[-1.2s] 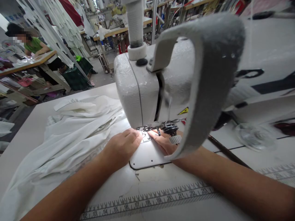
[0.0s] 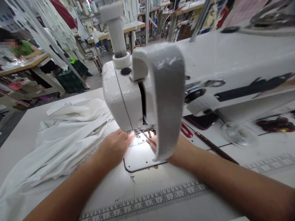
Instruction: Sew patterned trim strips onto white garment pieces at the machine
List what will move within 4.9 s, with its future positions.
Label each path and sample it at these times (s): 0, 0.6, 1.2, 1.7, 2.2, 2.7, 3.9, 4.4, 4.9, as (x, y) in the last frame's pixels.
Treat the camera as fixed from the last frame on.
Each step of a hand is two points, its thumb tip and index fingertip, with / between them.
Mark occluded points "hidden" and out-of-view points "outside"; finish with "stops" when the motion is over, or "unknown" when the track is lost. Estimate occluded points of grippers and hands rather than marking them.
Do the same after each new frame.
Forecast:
white garment with patterned trim: (69, 140) (76, 148) (79, 150) (86, 147) (82, 173) (93, 188) outside outside outside
left hand: (128, 138)/(133, 137) (135, 159)/(132, 166) (131, 147)/(139, 141) (131, 145)/(137, 139) outside (90, 167)/(95, 150) outside unknown
right hand: (153, 138)/(157, 147) (150, 154)/(139, 150) (153, 158)/(146, 156) (155, 152)/(147, 152) outside outside outside outside unknown

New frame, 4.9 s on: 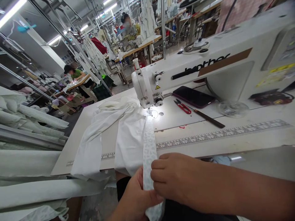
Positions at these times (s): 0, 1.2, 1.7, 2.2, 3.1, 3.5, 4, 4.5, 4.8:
white garment with patterned trim: (124, 135) (124, 139) (125, 138) (126, 132) (123, 133) (123, 134) (122, 130) (122, 127) (122, 124)
left hand: (173, 201)/(162, 171) (132, 126)/(132, 118) (152, 123)/(152, 121) (149, 120)/(150, 119) (161, 142)/(156, 129) (161, 142)/(157, 129) (155, 133)/(157, 129) (145, 119)/(149, 117) (143, 112)/(145, 113)
right hand: (161, 192)/(166, 196) (181, 194)/(170, 188) unknown

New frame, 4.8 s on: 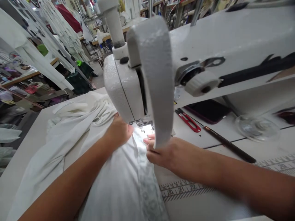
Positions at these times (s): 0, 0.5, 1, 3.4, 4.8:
white garment with patterned trim: (92, 153) (85, 160) (92, 178) (94, 177) (88, 175)
left hand: (128, 124)/(132, 125) (134, 151)/(139, 147) outside (138, 147)/(142, 136) (144, 157)/(145, 147)
right hand: (153, 154)/(157, 162) (163, 174)/(151, 176) outside outside outside

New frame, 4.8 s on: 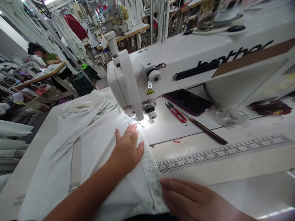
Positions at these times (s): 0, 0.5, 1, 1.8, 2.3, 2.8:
white garment with patterned trim: (94, 150) (92, 139) (92, 135) (85, 115) stops
left hand: (139, 142)/(141, 135) (141, 142)/(143, 141) (147, 159)/(148, 159) (133, 124)/(129, 130) (133, 122)/(129, 128) (131, 121)/(128, 128)
right hand: (178, 211)/(160, 203) (163, 186)/(155, 175) (159, 165)/(147, 157) (150, 136)/(140, 133) (150, 137)/(141, 133) (152, 141)/(148, 141)

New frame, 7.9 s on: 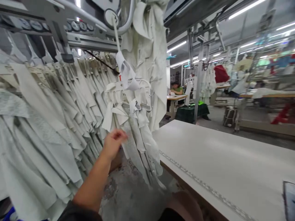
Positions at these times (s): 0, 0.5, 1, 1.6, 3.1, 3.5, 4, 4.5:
white garment with patterned trim: (129, 140) (168, 173) outside outside outside outside outside outside

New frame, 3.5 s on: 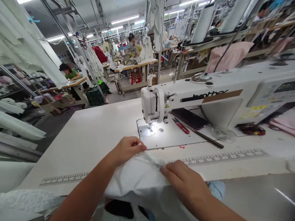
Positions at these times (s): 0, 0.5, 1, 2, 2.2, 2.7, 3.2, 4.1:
white garment with patterned trim: (136, 184) (141, 207) outside (137, 196) (142, 182) (150, 179) (147, 171) (151, 166)
left hand: (146, 145)/(142, 148) (146, 170)/(152, 174) (152, 184)/(149, 188) (137, 148)/(139, 151) (145, 137)/(144, 142) (146, 143)/(150, 142) (147, 138)/(152, 136) (148, 136)/(152, 135)
right hand: (172, 176)/(158, 172) (160, 185)/(155, 169) (154, 190)/(151, 175) (148, 161)/(146, 158) (153, 149)/(151, 146) (154, 153)/(152, 147) (153, 147)/(153, 139) (153, 145)/(153, 139)

